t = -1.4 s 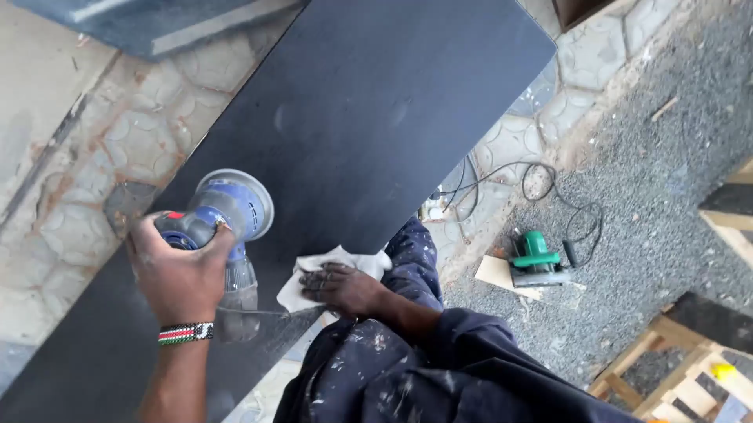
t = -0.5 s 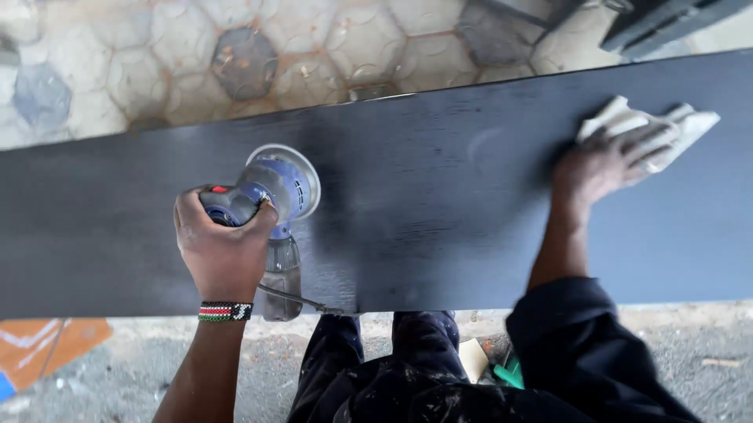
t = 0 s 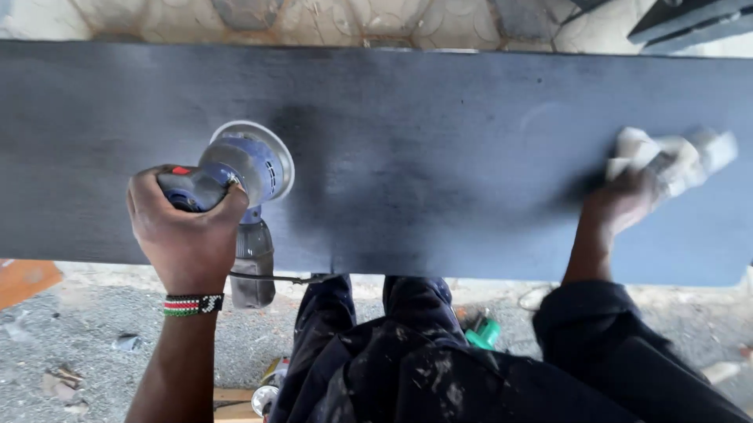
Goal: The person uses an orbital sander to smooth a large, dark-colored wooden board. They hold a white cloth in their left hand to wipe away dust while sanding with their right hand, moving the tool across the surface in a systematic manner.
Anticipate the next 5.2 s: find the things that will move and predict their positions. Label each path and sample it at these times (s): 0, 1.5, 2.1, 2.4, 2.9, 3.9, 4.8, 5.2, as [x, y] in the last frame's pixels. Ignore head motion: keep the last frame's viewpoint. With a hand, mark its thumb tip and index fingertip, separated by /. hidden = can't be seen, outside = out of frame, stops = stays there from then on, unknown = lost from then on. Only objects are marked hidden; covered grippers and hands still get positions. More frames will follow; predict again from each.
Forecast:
blue and grey orbital sander: [233, 182] [435, 218] [345, 220] [387, 231] [457, 239] [423, 224] [449, 226] [482, 239]
white cloth: [668, 160] [556, 399] [480, 418] outside outside [517, 380] [564, 351] [565, 311]
left hand: [225, 191]/[175, 178] [453, 237]/[449, 206] [364, 238]/[351, 193] [392, 258]/[397, 209] [474, 276]/[474, 226] [430, 251]/[427, 206] [451, 252]/[458, 208] [488, 269]/[491, 223]
right hand: [572, 178]/[591, 153] [576, 397]/[559, 381] [502, 412]/[488, 404] outside outside [526, 380]/[515, 385] [574, 347]/[564, 333] [594, 308]/[596, 292]

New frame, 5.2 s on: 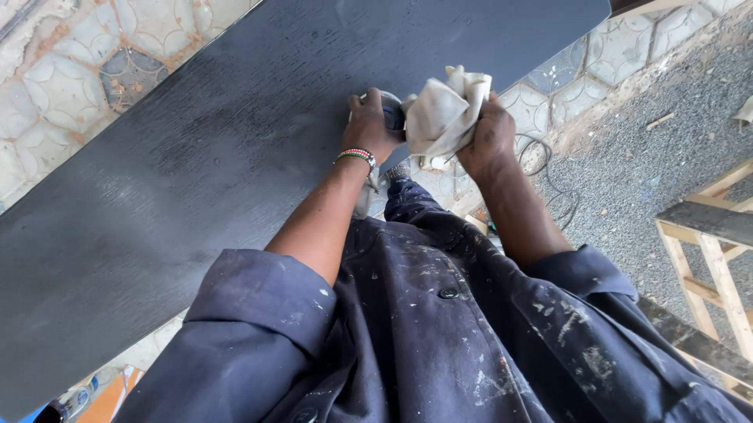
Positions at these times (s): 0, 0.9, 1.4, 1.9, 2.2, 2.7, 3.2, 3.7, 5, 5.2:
blue and grey orbital sander: [384, 118] [335, 180] [341, 160] [323, 150] [300, 169] [419, 91] [414, 99] [360, 157] [351, 167] [353, 149]
white cloth: [445, 113] [330, 154] [328, 124] [242, 173] [254, 203] [300, 184] [306, 199] [307, 193] [306, 182] [306, 181]
left hand: [404, 136]/[381, 102] [306, 146]/[325, 130] [303, 131]/[305, 116] [206, 171]/[216, 166] [255, 193]/[232, 196] [294, 179]/[283, 183] [301, 197]/[286, 198] [309, 189]/[296, 187] [317, 148]/[308, 166] [311, 144]/[306, 167]
right hand: [457, 93]/[454, 82] [322, 171]/[329, 132] [330, 172]/[362, 100] [321, 179]/[323, 129] [296, 196]/[303, 151] [415, 103]/[438, 65] [414, 115]/[427, 71] [372, 181]/[366, 139] [351, 195]/[367, 162] [351, 179]/[371, 145]

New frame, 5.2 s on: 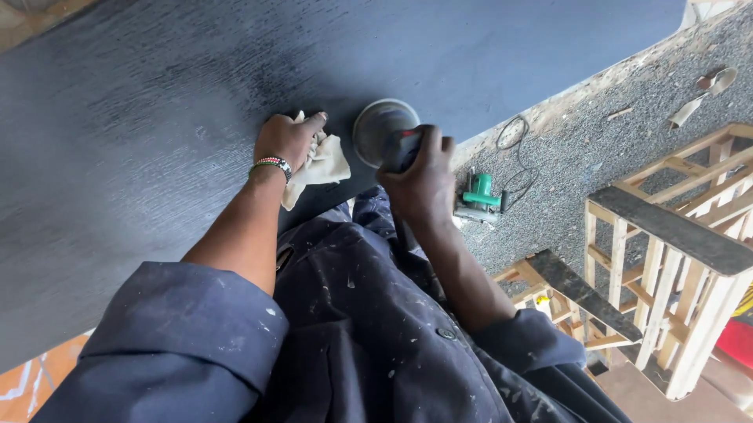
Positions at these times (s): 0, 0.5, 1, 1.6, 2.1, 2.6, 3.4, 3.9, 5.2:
blue and grey orbital sander: [393, 139] [391, 159] [473, 77] [442, 84] [485, 47] [397, 147] [460, 81] [437, 78] [496, 35]
left hand: [334, 119]/[312, 139] [337, 120]/[315, 140] [330, 115]/[322, 149] [331, 112]/[321, 148] [336, 112]/[322, 145] [323, 102]/[314, 145] stops
right hand: [387, 176]/[416, 139] [385, 188]/[416, 152] [468, 102]/[512, 65] [435, 113]/[477, 76] [484, 69]/[528, 28] [399, 182]/[422, 146] [459, 110]/[501, 71] [437, 111]/[477, 70] [504, 57]/[549, 16]

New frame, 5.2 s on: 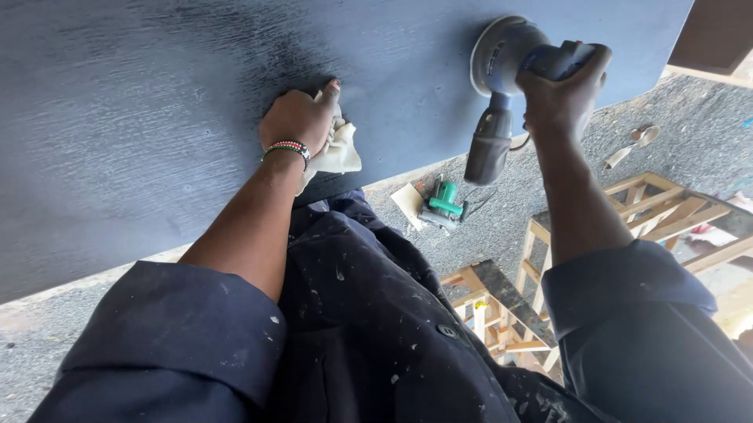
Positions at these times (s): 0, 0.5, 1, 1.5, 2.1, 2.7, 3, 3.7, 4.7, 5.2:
blue and grey orbital sander: [521, 61] [431, 128] [431, 139] [523, 114] [389, 152] [397, 150] [412, 135] [480, 85] [483, 101] [399, 145]
right hand: [524, 84]/[573, 56] [424, 159]/[462, 130] [418, 165]/[456, 145] [533, 131]/[561, 119] [372, 185]/[405, 156] [386, 180]/[422, 152] [404, 161]/[442, 136] [478, 109]/[519, 78] [478, 123]/[520, 98] [389, 177]/[421, 148]

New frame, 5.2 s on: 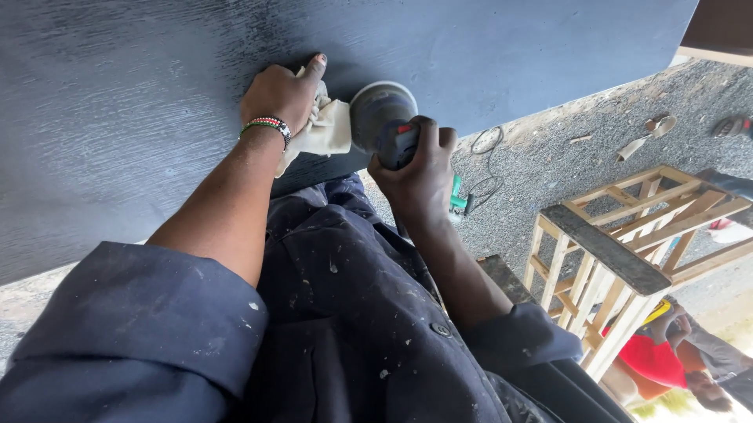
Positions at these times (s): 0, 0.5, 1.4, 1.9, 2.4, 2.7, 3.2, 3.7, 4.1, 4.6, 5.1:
blue and grey orbital sander: [389, 127] [479, 47] [458, 57] [455, 60] [406, 111] [402, 101] [495, 70] [373, 139] [419, 116] [426, 123] [424, 102]
right hand: [379, 160]/[413, 129] [476, 67]/[522, 37] [451, 76]/[502, 46] [447, 83]/[495, 53] [399, 130]/[434, 109] [391, 135]/[432, 103] [495, 91]/[536, 69] [357, 174]/[390, 142] [410, 143]/[451, 121] [420, 153]/[457, 127] [416, 127]/[458, 103]

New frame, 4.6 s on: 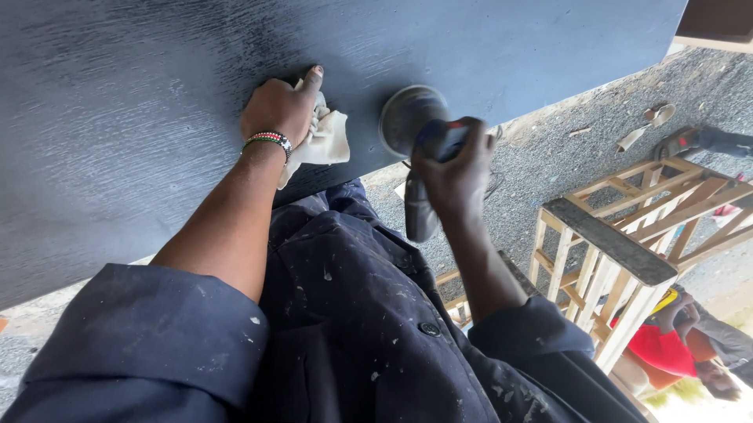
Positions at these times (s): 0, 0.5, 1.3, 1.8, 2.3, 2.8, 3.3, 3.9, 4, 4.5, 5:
blue and grey orbital sander: [425, 129] [422, 109] [446, 133] [549, 156] [586, 160] [589, 161] [589, 128] [627, 116] [636, 121] [604, 166] [548, 181]
white cloth: [322, 136] [323, 138] [282, 50] [456, 48] [486, 156] [499, 111] outside outside [562, 49] [509, 66] outside
left hand: [319, 69]/[305, 121] [320, 68]/[306, 120] [279, 58]/outside [423, 65]/[434, 29] [470, 151]/[489, 140] [477, 116]/[517, 106] outside [550, 22]/outside [541, 81]/[567, 68] [485, 110]/[511, 99] outside
right hand: [421, 159]/[456, 132] [416, 134]/[456, 108] [442, 160]/[476, 125] [540, 180]/[581, 154] [577, 184]/[622, 161] [575, 185]/[625, 169] [570, 156]/[617, 138] [605, 146]/[680, 114] [620, 151]/[681, 121] [589, 192]/[633, 173] [539, 205]/[592, 174]

